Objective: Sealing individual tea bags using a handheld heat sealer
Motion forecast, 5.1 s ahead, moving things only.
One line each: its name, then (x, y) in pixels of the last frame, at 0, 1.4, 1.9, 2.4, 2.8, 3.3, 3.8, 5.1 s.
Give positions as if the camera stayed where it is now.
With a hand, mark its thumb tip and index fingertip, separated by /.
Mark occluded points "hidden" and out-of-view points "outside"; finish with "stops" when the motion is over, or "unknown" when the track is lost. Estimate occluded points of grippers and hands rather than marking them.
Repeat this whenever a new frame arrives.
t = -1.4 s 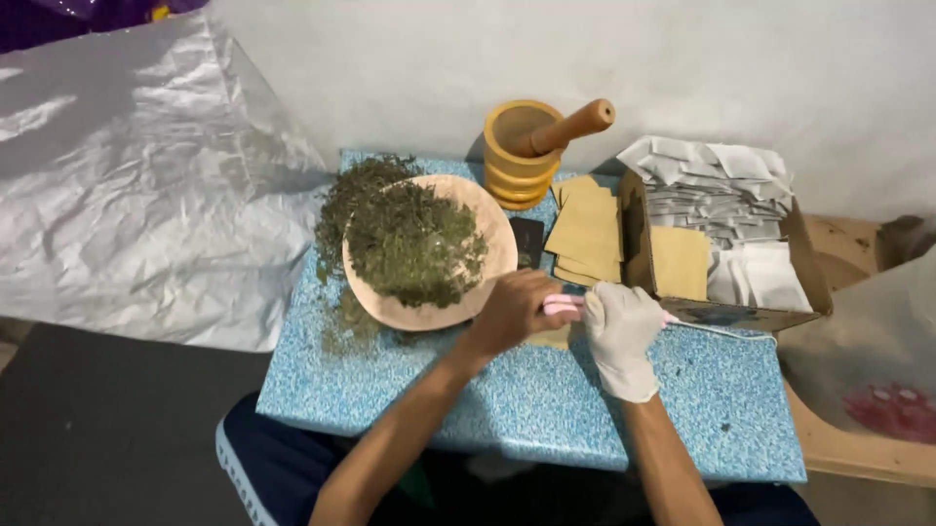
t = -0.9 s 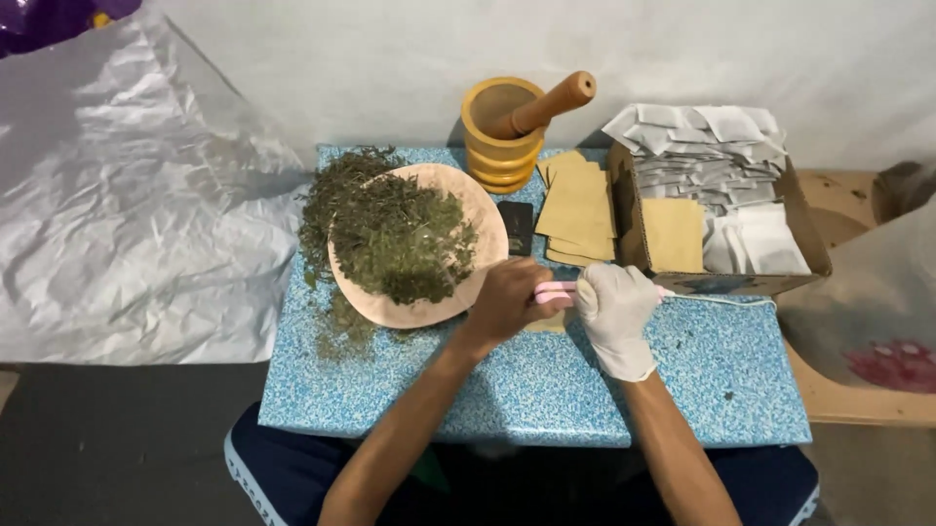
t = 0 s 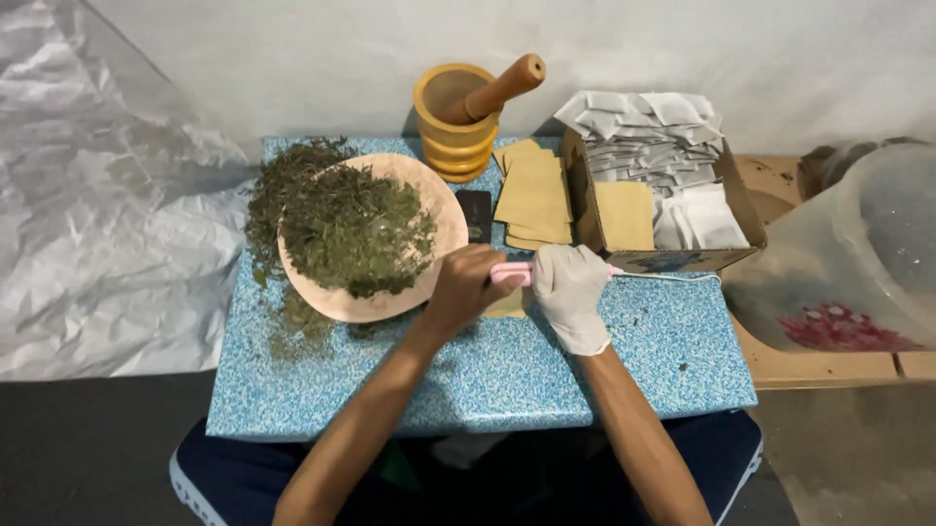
pink handheld heat sealer: (525, 273) (539, 258) (546, 259) (547, 257) (548, 255) (552, 254) (557, 256) (567, 258)
brown paper tea bag: (506, 302) (516, 288) (516, 290) (517, 287) (515, 284) (514, 280) stops
left hand: (523, 278)/(500, 281) (520, 265)/(512, 270) (522, 263)/(510, 275) (521, 264)/(504, 273) (519, 263)/(502, 273) (516, 258)/(501, 269) (511, 256)/(498, 265) (507, 254)/(491, 264)
right hand: (536, 253)/(547, 273) (555, 240)/(556, 252) (562, 238)/(561, 250) (560, 237)/(562, 250) (561, 235)/(560, 250) (571, 234)/(564, 245) (576, 236)/(566, 250) (588, 246)/(582, 255)

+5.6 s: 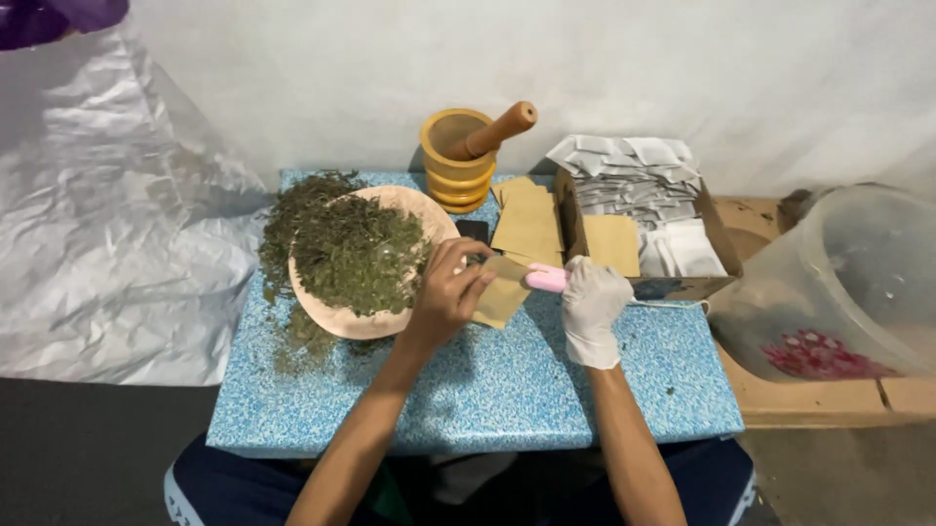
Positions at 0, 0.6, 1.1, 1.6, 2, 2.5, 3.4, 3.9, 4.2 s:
brown paper tea bag: (502, 292) (474, 268) (459, 264) (472, 271) (472, 271) (470, 270) (476, 272) stops
left hand: (498, 268)/(483, 279) (463, 251)/(459, 260) (452, 246)/(449, 259) (461, 253)/(461, 271) (459, 253)/(461, 272) (460, 252)/(461, 267) (464, 257)/(464, 273) (478, 263)/(465, 283) (467, 260)/(469, 285)
right hand: (579, 265)/(569, 274) (579, 267)/(575, 271) (575, 267)/(576, 286) (515, 300)/(555, 274) (523, 292)/(559, 260) (513, 288)/(550, 261) (503, 287)/(538, 250) (511, 285)/(544, 253) (508, 287)/(542, 257)

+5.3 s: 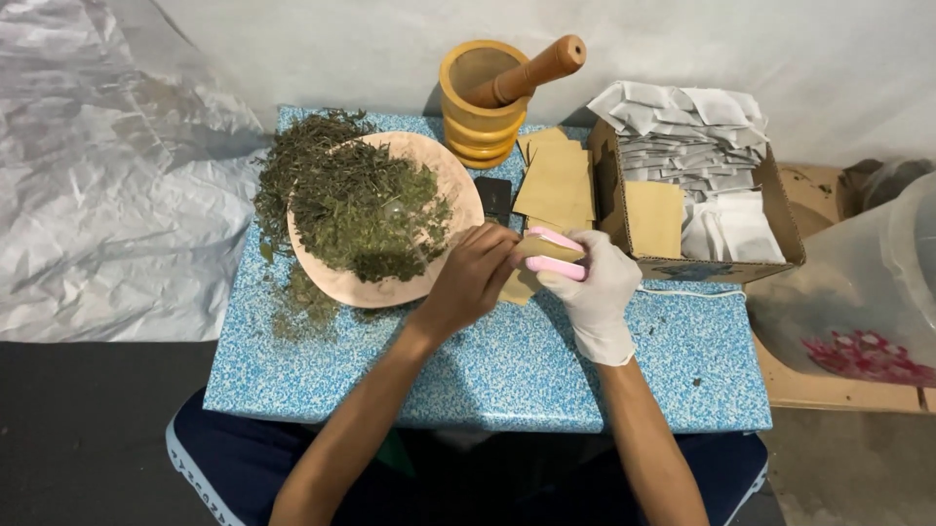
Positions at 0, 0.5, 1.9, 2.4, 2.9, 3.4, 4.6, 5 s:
pink handheld heat sealer: (567, 260) (566, 259) (563, 261) (536, 275) (540, 271) (529, 267) (555, 261) (561, 257)
brown paper tea bag: (526, 270) (525, 276) (522, 276) (511, 302) (510, 294) (507, 294) (526, 293) (527, 288)
left hand: (523, 250)/(519, 263) (523, 252)/(525, 253) (526, 258)/(525, 257) (524, 286)/(525, 274) (529, 281)/(511, 276) (512, 275)/(503, 269) (541, 272)/(518, 278) (542, 267)/(534, 267)
right hand: (527, 282)/(567, 240) (527, 285)/(568, 227) (526, 278)/(562, 253) (503, 284)/(532, 265) (528, 265)/(543, 271) (538, 232)/(551, 254) (582, 235)/(566, 252) (595, 228)/(576, 251)

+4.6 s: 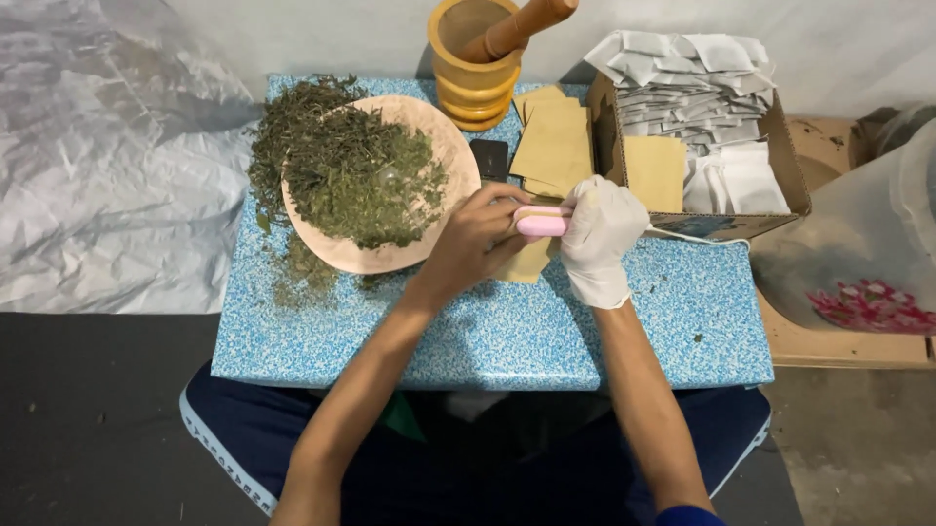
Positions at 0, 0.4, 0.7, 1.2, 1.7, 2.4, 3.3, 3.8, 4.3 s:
pink handheld heat sealer: (554, 222) (560, 217) (563, 216) (571, 213) (575, 211) (579, 206) (593, 200) (604, 197) (566, 203)
brown paper tea bag: (525, 256) (525, 251) (526, 250) (528, 246) (524, 242) (512, 233) (506, 220) (486, 197) (538, 238)
left hand: (539, 233)/(516, 241) (540, 228)/(533, 229) (539, 227)/(531, 223) (541, 228)/(524, 229) (539, 222)/(518, 229) (526, 212)/(512, 215) (509, 198)/(500, 209) (482, 181)/(477, 176) (511, 215)/(526, 184)
right hand: (581, 193)/(565, 212) (595, 184)/(576, 211) (599, 184)/(580, 212) (614, 181)/(588, 206) (612, 183)/(592, 204) (614, 184)/(600, 198) (622, 184)/(607, 194) (640, 178)/(624, 189) (587, 179)/(585, 197)

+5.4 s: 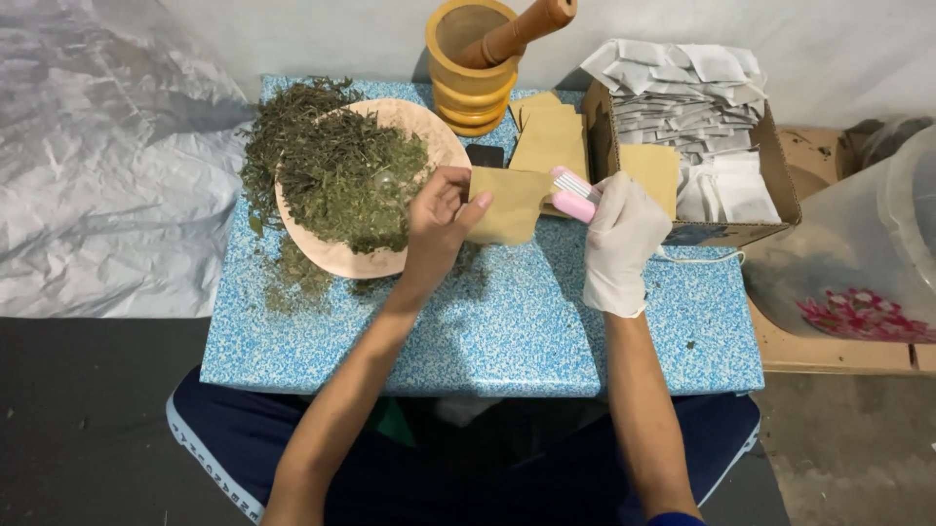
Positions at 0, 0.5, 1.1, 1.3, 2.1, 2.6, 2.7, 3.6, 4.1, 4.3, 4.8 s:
pink handheld heat sealer: (582, 199) (580, 197) (557, 215) (552, 216) (552, 218) (537, 230) stops
brown paper tea bag: (507, 206) (510, 208) (517, 224) (516, 231) (521, 240) (510, 259) (506, 264) (512, 257) stops
left hand: (494, 195)/(480, 184) (496, 196)/(482, 197) (500, 204)/(497, 207) (510, 212)/(508, 215) (518, 223)/(518, 224) (528, 245)/(513, 222) (531, 246)/(518, 234) (528, 230)/(517, 236) (531, 226)/(519, 230) stops
right hand: (602, 186)/(595, 201) (604, 184)/(594, 200) (580, 189)/(572, 202) (574, 194)/(566, 205) (574, 197)/(568, 213) (532, 220)/(558, 219) (528, 227)/(547, 225) (546, 201)/(550, 227) (534, 208)/(543, 223) (540, 206)/(545, 227) (545, 206)/(546, 229)

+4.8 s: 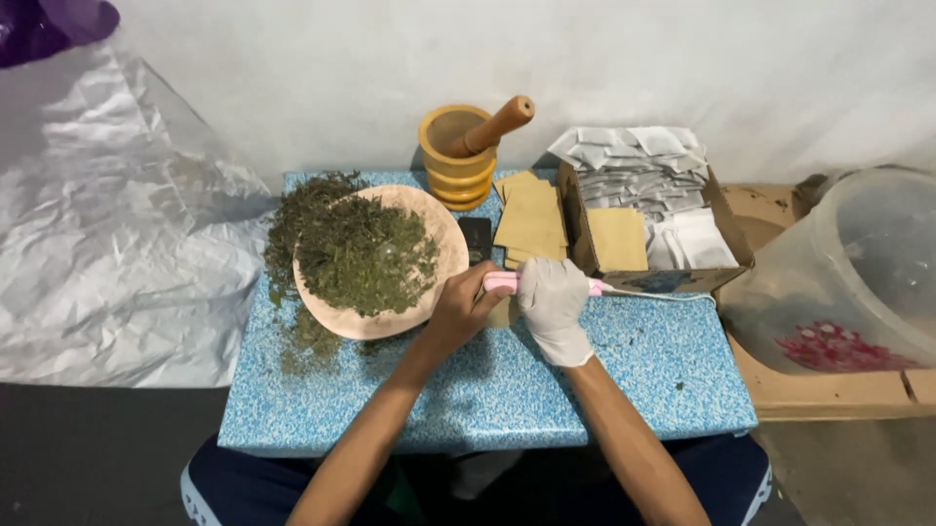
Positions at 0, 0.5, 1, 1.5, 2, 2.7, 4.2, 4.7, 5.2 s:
pink handheld heat sealer: (513, 283) (513, 284) (517, 279) (524, 276) (526, 276) (524, 287) (538, 284) stops
left hand: (513, 279)/(502, 289) (515, 284)/(502, 287) (518, 295)/(500, 281) (515, 287)/(497, 290) (523, 298)/(497, 291) (515, 297)/(505, 291) (523, 301)/(507, 281) (510, 289)/(496, 292) (509, 286)/(492, 291)
right hand: (522, 262)/(527, 282) (522, 261)/(522, 280) (526, 262)/(525, 270) (538, 257)/(528, 268) (529, 261)/(532, 268) (542, 259)/(525, 279) (541, 257)/(550, 273) (535, 262)/(551, 268) (566, 251)/(555, 269)

